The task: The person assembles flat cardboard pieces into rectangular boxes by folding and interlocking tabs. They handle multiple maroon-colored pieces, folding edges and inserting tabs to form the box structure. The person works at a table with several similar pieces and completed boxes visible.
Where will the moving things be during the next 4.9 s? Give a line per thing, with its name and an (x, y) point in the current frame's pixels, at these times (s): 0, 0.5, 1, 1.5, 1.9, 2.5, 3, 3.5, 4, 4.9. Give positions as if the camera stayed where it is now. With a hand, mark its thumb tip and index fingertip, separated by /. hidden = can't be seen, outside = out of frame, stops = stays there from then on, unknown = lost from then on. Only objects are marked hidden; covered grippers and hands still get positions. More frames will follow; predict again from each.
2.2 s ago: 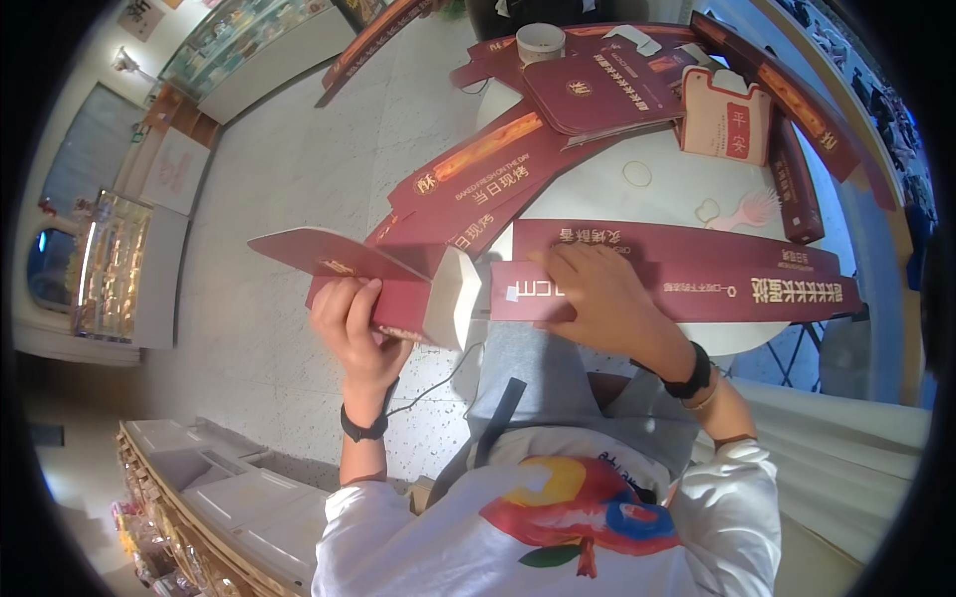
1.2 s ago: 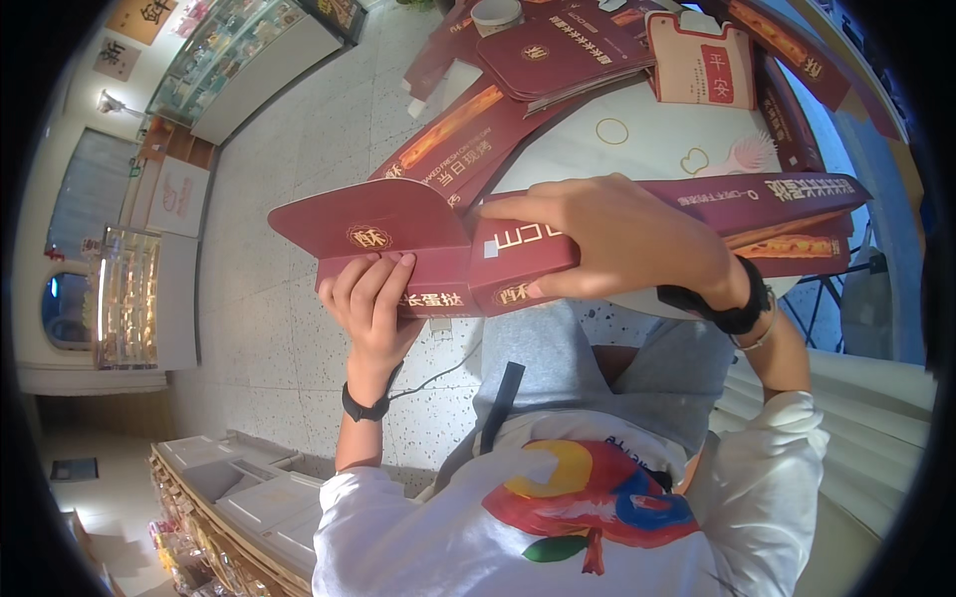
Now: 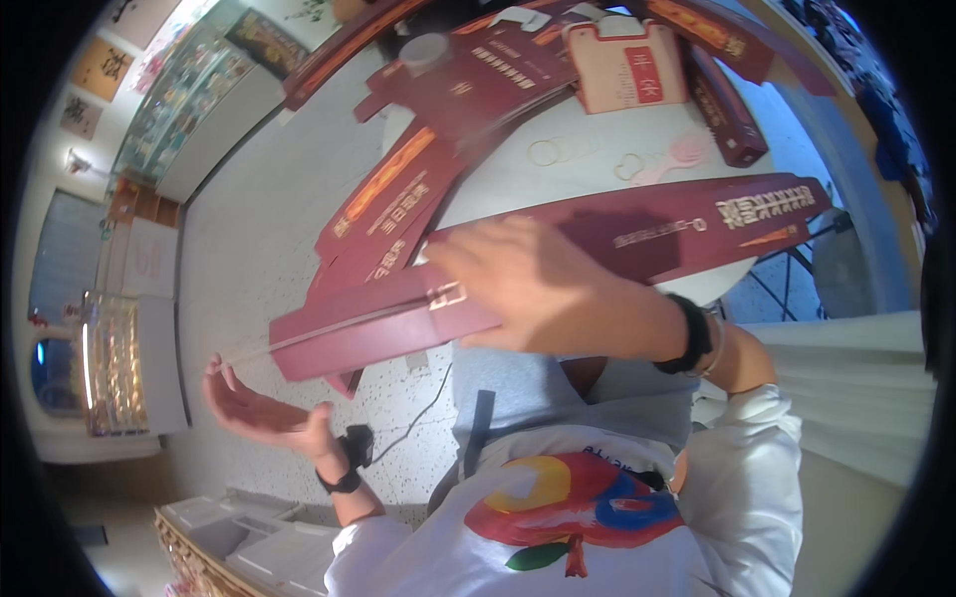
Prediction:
maroon cardboard sleeve with rounded handle: (347, 328) (298, 346) (297, 344) (301, 361) (297, 366) (231, 336) (438, 211) (503, 121) (531, 167) (502, 150)
long maroon pastry box: (620, 246) (609, 253) (613, 263) (642, 306) (641, 329) (463, 312) (418, 251) (469, 171) (545, 237) (547, 233)
left hand: (344, 402)/(204, 371) (286, 377)/(263, 326) (260, 370)/(266, 317) (254, 379)/(268, 318) (232, 371)/(238, 311) (226, 380)/(216, 296) (390, 303)/(408, 222) (456, 183)/(458, 148) (473, 256)/(490, 191) (461, 233)/(477, 172)
right hand: (474, 337)/(436, 253) (810, 198)/(823, 181) (806, 212)/(801, 204) (847, 259)/(843, 249) (846, 279)/(840, 266) (773, 276)/(756, 261) (725, 263)/(718, 239) (719, 276)/(725, 262) (780, 379)/(811, 368) (762, 295)/(770, 258)

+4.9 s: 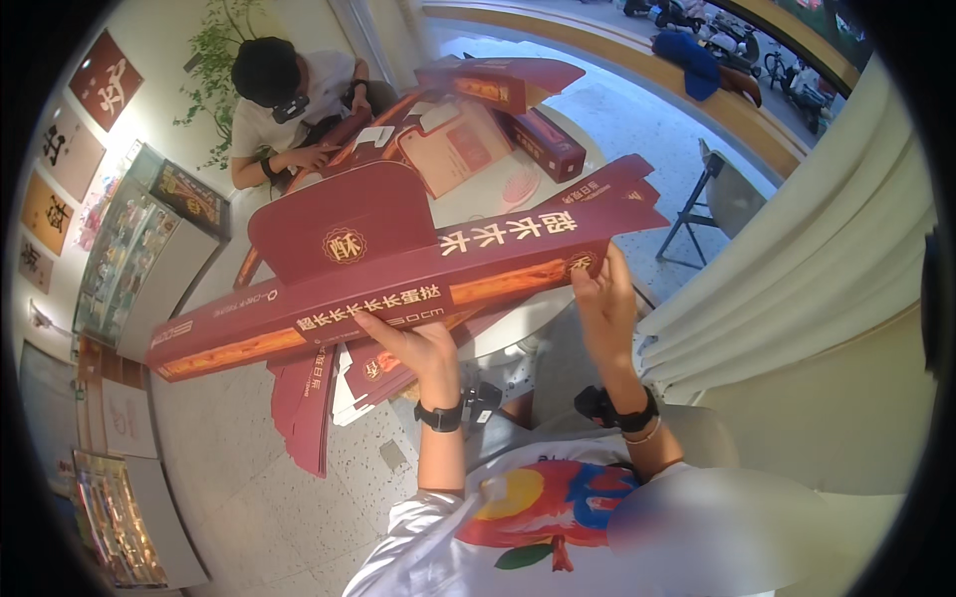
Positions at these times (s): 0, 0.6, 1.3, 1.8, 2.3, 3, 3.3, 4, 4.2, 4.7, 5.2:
maroon cardboard sleeve with rounded handle: (353, 257) (303, 304) (285, 365) (293, 368) (259, 369) (290, 404) (288, 419) (320, 402) (393, 290) (683, 2) (667, 27)
long maroon pastry box: (388, 298) (388, 308) (375, 341) (379, 343) (353, 331) (380, 352) (388, 359) (380, 380) (366, 320) (665, 26) (644, 48)
long maroon box with handle and open flap: (490, 79) (490, 79) (490, 79) (490, 79) (490, 79) (490, 79) (490, 79) (490, 79) (490, 79) (499, 87) (458, 100)
left hand: (339, 316)/(346, 277) (314, 359)/(314, 317) (308, 416)/(305, 355) (319, 416)/(315, 352) (286, 410)/(290, 353) (323, 441)/(307, 379) (327, 457)/(310, 390) (331, 448)/(314, 374) (374, 376)/(371, 314) (488, 112)/(495, 41) (489, 108)/(478, 63)
right hand: (575, 267)/(578, 237) (556, 277)/(561, 246) (592, 272)/(565, 213) (619, 276)/(567, 217) (607, 270)/(565, 198) (616, 241)/(584, 198) (583, 243)/(589, 190) (563, 357)/(534, 276) (592, 352)/(563, 270) (728, 138)/(738, 84) (717, 167)/(730, 119)

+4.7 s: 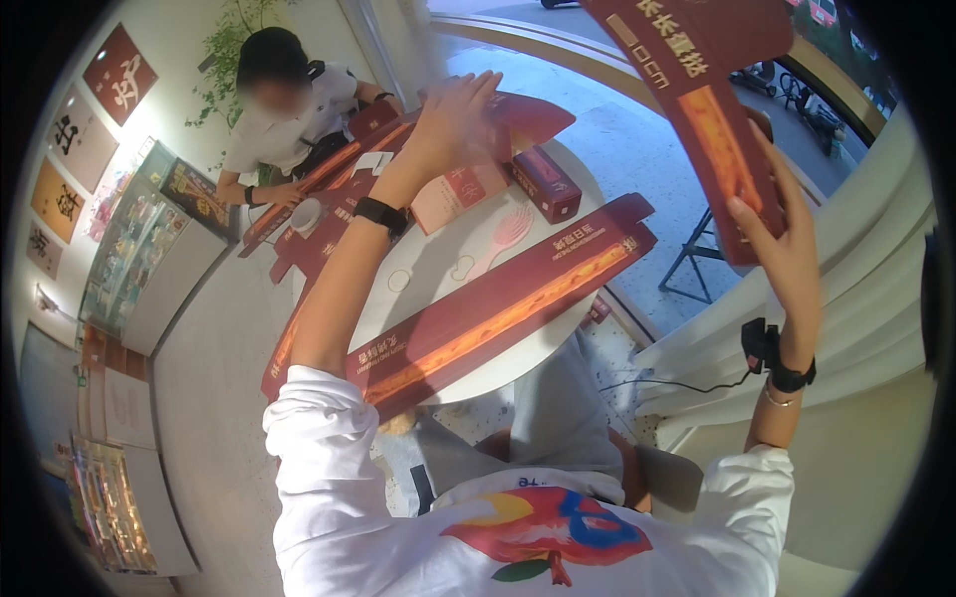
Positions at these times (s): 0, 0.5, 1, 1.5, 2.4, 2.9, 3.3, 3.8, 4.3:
maroon cardboard sleeve with rounded handle: (695, 37) (678, 63) (564, 81) (558, 131) hidden hidden hidden hidden hidden
long maroon pastry box: (672, 67) (651, 88) (550, 98) (543, 142) hidden hidden hidden hidden hidden
long maroon box with handle and open flap: (500, 119) (469, 123) (438, 116) (422, 164) (535, 121) (549, 132) (549, 139) (538, 137) (530, 124)
left hand: (483, 152)/(490, 76) (484, 148)/(471, 100) (417, 188)/(384, 169) (424, 286)/(424, 284) (555, 287)/(575, 283) (471, 317)/(493, 279) (463, 349)/(470, 306) (496, 316)/(509, 266) (544, 135)/(553, 147)
right hand: (733, 203)/(752, 138) (719, 227)/(740, 172) (599, 176)/(611, 138) (578, 177)/(574, 168) (586, 166)/(576, 142) (592, 128)/(581, 146) (577, 130)/(577, 143) (547, 184)/(568, 128) (588, 153)/(575, 151)

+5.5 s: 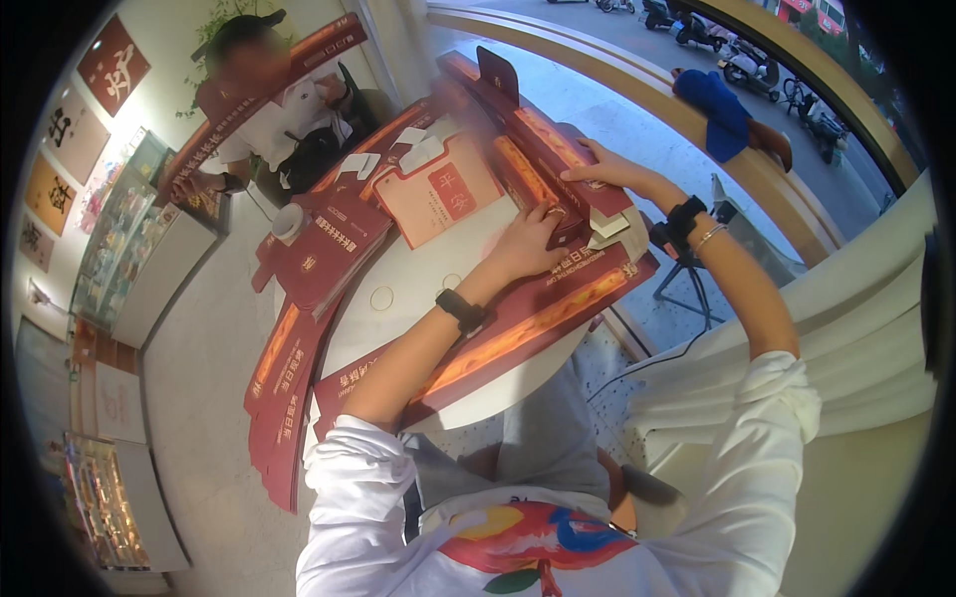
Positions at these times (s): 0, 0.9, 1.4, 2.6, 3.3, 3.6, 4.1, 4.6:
long maroon box with handle and open flap: (530, 137) (527, 185) (527, 185) (527, 185) (527, 185) hidden hidden hidden
long maroon pastry box blank: (500, 331) (500, 331) (495, 344) (501, 367) (530, 368) (444, 312) (407, 328) (391, 396)
left hand: (564, 254)/(559, 213) (368, 426)/(334, 369) (391, 442)/(362, 373) (381, 453)/(363, 396) (430, 485)/(410, 468) (408, 384)/(414, 335) (287, 458)/(332, 361) (324, 450)/(343, 397)
right hand: (564, 172)/(577, 141) (516, 377)/(483, 313) (498, 387)/(446, 324) (504, 413)/(458, 346) (542, 458)/(517, 363) (498, 462)/(468, 378) (379, 395)/(387, 358) (401, 471)/(371, 400)

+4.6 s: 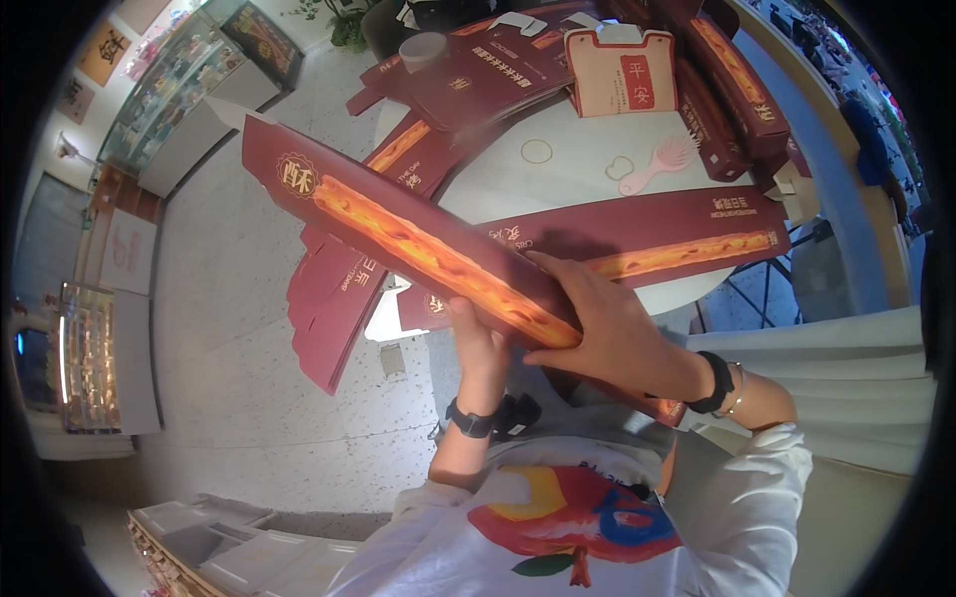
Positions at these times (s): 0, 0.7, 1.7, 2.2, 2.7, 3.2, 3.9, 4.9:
long maroon pastry box blank: (471, 276) (479, 259) (491, 256) (483, 258) (482, 252) (499, 221) (506, 224) (472, 254)
left hand: (442, 305)/(467, 246) (499, 288)/(472, 255) (435, 273)/(470, 233) (490, 279)/(483, 242) (466, 273)/(457, 239) (506, 265)/(492, 237) (520, 254)/(491, 212) (440, 241)/(420, 209)
right hand: (536, 357)/(541, 251) (540, 278)/(568, 286) (517, 311)/(528, 205) (520, 324)/(511, 241) (521, 359)/(527, 249) (553, 350)/(560, 252) (585, 370)/(574, 290) (614, 338)/(624, 349)

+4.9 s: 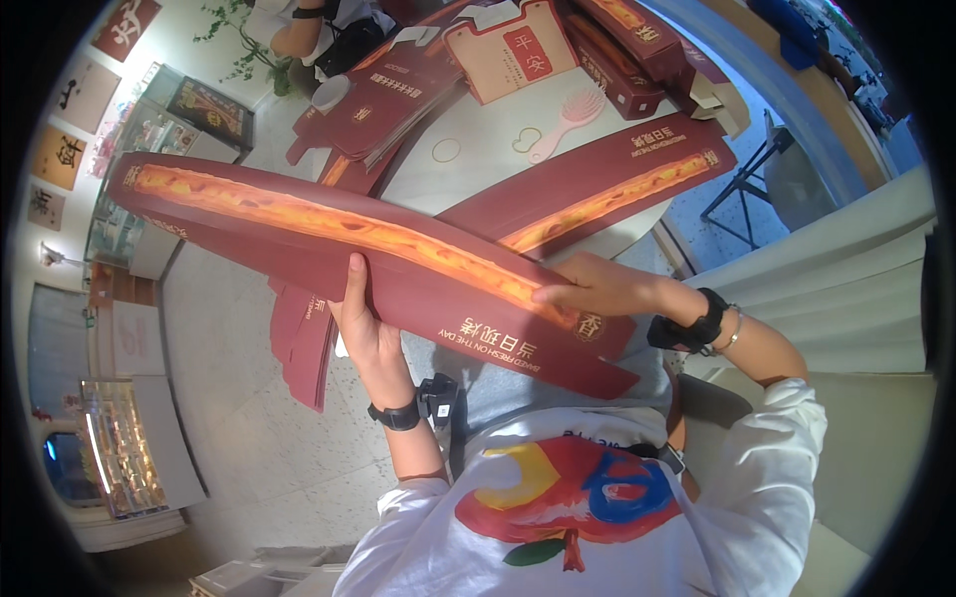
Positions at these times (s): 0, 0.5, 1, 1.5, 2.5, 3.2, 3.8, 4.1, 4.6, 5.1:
long maroon pastry box blank: (381, 261) (299, 259) (314, 249) (328, 296) (299, 326) (308, 353) (251, 359) (277, 339) (300, 347) (341, 299)
left hand: (356, 257)/(342, 235) (325, 266)/(311, 254) (293, 256)/(294, 251) (217, 276)/(232, 252) (239, 357)/(236, 327) (299, 452)/(291, 296) (279, 437)/(244, 327) (304, 338)/(290, 317) (211, 349)/(215, 330) (213, 434)/(215, 412)
right hand: (538, 302)/(563, 310) (533, 321)/(498, 272) (395, 255)/(402, 248) (293, 270)/(329, 250) (452, 319)/(438, 286) (495, 334)/(478, 287) (533, 356)/(470, 297) (500, 359)/(428, 262) (561, 349)/(498, 253) (482, 253)/(555, 91)

